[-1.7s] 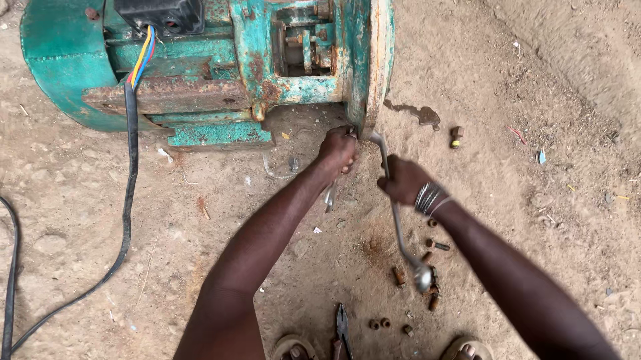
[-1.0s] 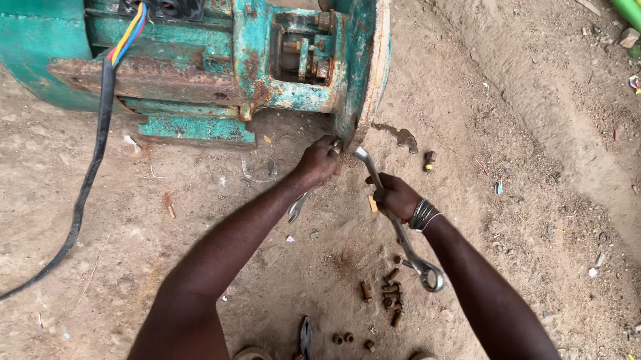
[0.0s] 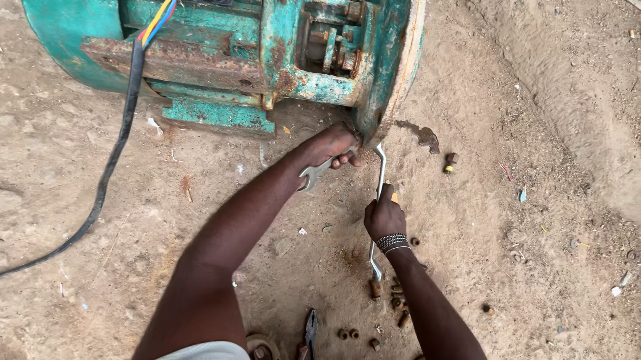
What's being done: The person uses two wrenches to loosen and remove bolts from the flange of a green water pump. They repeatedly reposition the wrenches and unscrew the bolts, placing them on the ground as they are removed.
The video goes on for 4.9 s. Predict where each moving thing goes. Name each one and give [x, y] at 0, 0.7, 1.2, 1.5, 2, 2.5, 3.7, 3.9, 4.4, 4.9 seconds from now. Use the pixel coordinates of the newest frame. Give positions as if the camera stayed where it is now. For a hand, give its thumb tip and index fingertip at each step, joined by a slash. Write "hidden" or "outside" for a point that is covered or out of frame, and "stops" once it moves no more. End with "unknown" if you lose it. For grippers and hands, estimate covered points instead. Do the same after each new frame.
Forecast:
long ring wrench: [379, 205] [377, 255] [382, 252] stops
open-ended wrench: [322, 168] [316, 212] [330, 258] stops
left hand: [358, 141]/[361, 145] [316, 200]/[315, 199] [345, 129]/[336, 118] [343, 129]/[345, 124] [352, 133]/[351, 138] [358, 129]/[357, 132] [350, 140]/[349, 138] [348, 136]/[349, 137] [342, 132]/[340, 122] [338, 138]/[329, 125]
right hand: [371, 198]/[383, 187] [371, 232]/[389, 231] [377, 147]/[372, 137] [359, 140]/[353, 134] [362, 153]/[363, 139] [370, 135]/[372, 138] [368, 132]/[369, 140] [366, 132]/[364, 137] [363, 127]/[362, 134] [357, 122]/[357, 130]

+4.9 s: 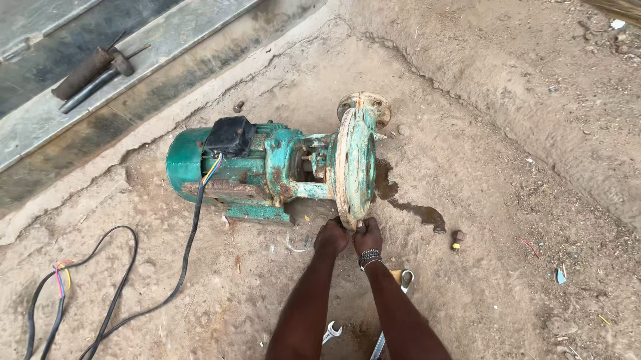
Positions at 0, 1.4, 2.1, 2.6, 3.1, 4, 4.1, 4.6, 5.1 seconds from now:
left hand: [348, 226]/[344, 216] [351, 213]/[355, 219] [349, 214]/[349, 217] [342, 210]/[354, 220] [352, 215]/[353, 212] [352, 212]/[359, 218] [355, 215]/[358, 214] [352, 214]/[359, 218] [354, 213]/[361, 233]
right hand: [357, 213]/[359, 219] [364, 215]/[363, 220] [343, 204]/[343, 210] [361, 205]/[360, 212] [372, 208]/[372, 217] [371, 217]/[369, 222] stops

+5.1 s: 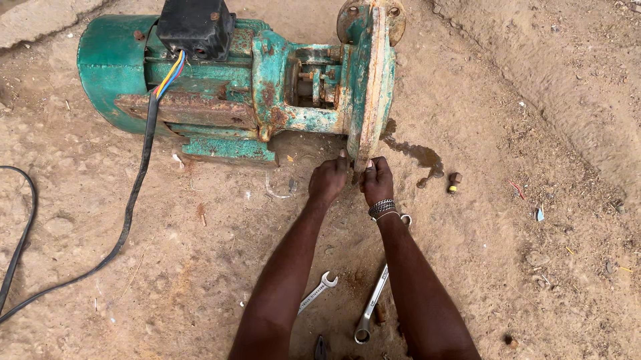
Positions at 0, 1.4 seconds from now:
left hand: [343, 153]/[347, 176] [321, 146]/[329, 170]

